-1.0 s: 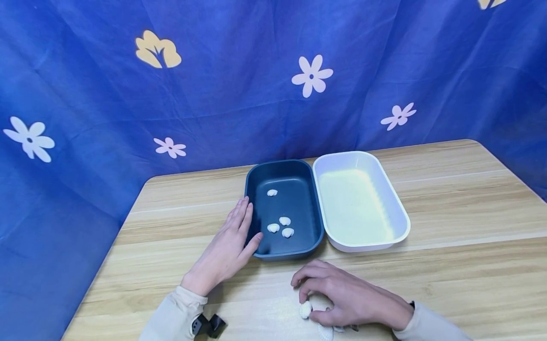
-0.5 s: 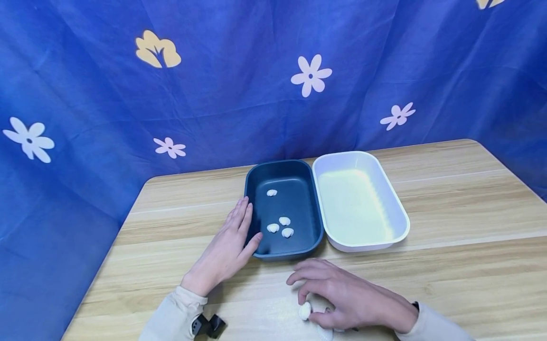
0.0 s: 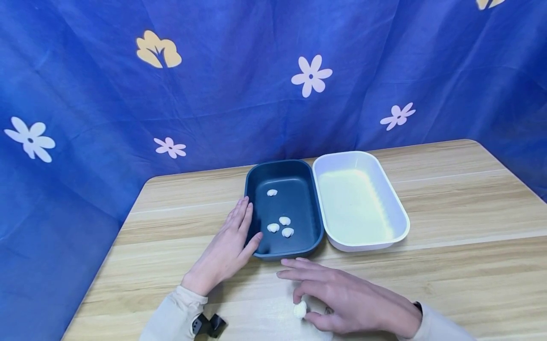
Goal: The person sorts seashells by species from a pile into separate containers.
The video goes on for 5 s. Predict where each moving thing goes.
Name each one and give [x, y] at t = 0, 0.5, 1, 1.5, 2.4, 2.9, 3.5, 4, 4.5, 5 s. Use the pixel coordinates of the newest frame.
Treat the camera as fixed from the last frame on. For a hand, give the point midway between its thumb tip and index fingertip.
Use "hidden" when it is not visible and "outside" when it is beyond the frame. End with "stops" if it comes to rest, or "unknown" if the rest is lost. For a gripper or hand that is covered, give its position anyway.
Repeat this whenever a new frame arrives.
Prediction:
white ribbed seashell: [300, 310] [289, 270] [282, 234] [277, 217] [284, 205] [287, 209] stops
right hand: [287, 314] [276, 273] [268, 237] [264, 219] [270, 203] [284, 207] [304, 316] [308, 331] [303, 329] [303, 330]

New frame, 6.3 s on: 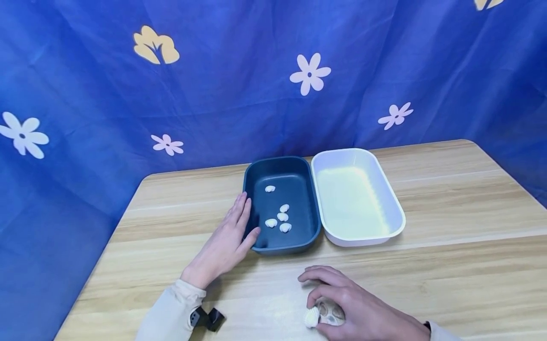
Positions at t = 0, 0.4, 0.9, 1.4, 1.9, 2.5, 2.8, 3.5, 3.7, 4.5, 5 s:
larger white ribbed seashell: [312, 317] [311, 316] [309, 315] [308, 311] [307, 309] [306, 307] [304, 303] [303, 294] [303, 292] [301, 286] [298, 273]
right hand: [298, 324] [297, 324] [295, 320] [294, 318] [293, 315] [292, 313] [291, 310] [289, 300] [289, 298] [288, 290] [285, 276]

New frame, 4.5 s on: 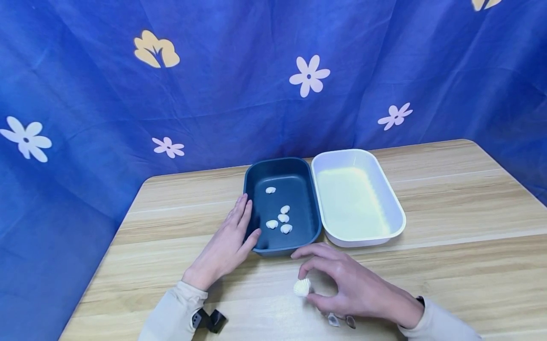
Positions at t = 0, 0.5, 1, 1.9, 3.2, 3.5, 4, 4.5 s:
larger white ribbed seashell: [302, 287] [299, 273] [298, 239] [300, 209] [301, 216] stops
right hand: [290, 291] [286, 277] [285, 242] [287, 211] [299, 215] [311, 255] [321, 313] [323, 310]

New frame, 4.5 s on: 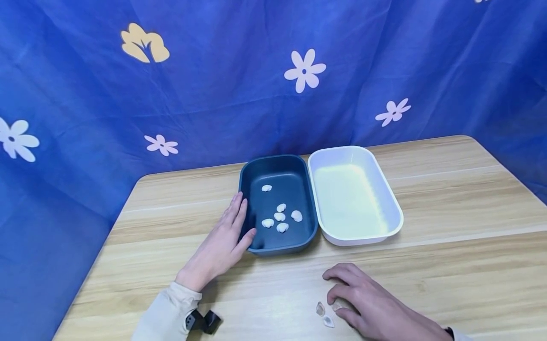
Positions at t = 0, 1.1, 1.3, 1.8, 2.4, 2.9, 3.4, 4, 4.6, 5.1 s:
small brown seashell: [337, 307] [337, 307] [338, 306] [338, 308] [343, 281] [350, 231] [341, 213] [335, 216] stops
right hand: [319, 311] [322, 310] [322, 310] [324, 314] [328, 285] [333, 234] [327, 215] [322, 218] [333, 216] [343, 258]

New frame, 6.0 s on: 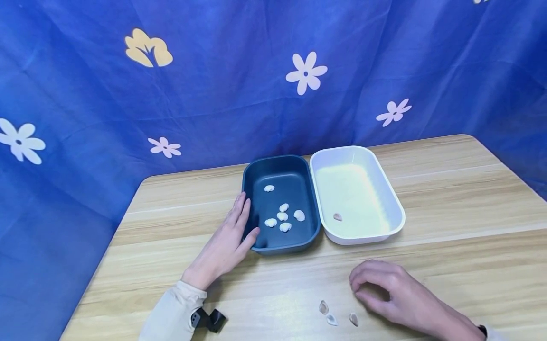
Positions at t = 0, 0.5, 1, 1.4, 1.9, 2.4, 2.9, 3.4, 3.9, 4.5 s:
small brown seashell: [353, 319] [353, 319] [353, 319] [351, 314] [350, 314] [350, 316] [349, 312] [356, 289] [360, 245] [352, 219]
right hand: [341, 296] [338, 308] [340, 324] [338, 316] [334, 318] [335, 321] [334, 317] [340, 294] [346, 249] [338, 220]

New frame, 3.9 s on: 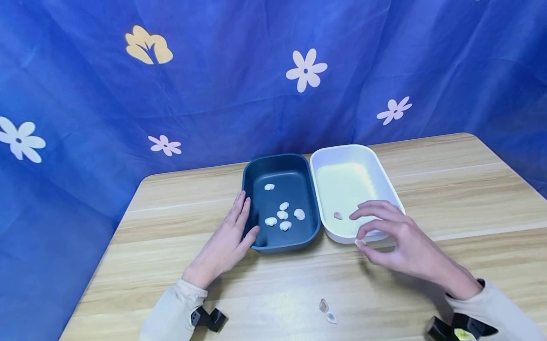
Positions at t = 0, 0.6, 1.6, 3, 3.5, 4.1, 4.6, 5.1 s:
small brown seashell: [360, 242] [352, 217] [347, 211] stops
right hand: [346, 246] [339, 218] [334, 214] [324, 305] [313, 320] stops

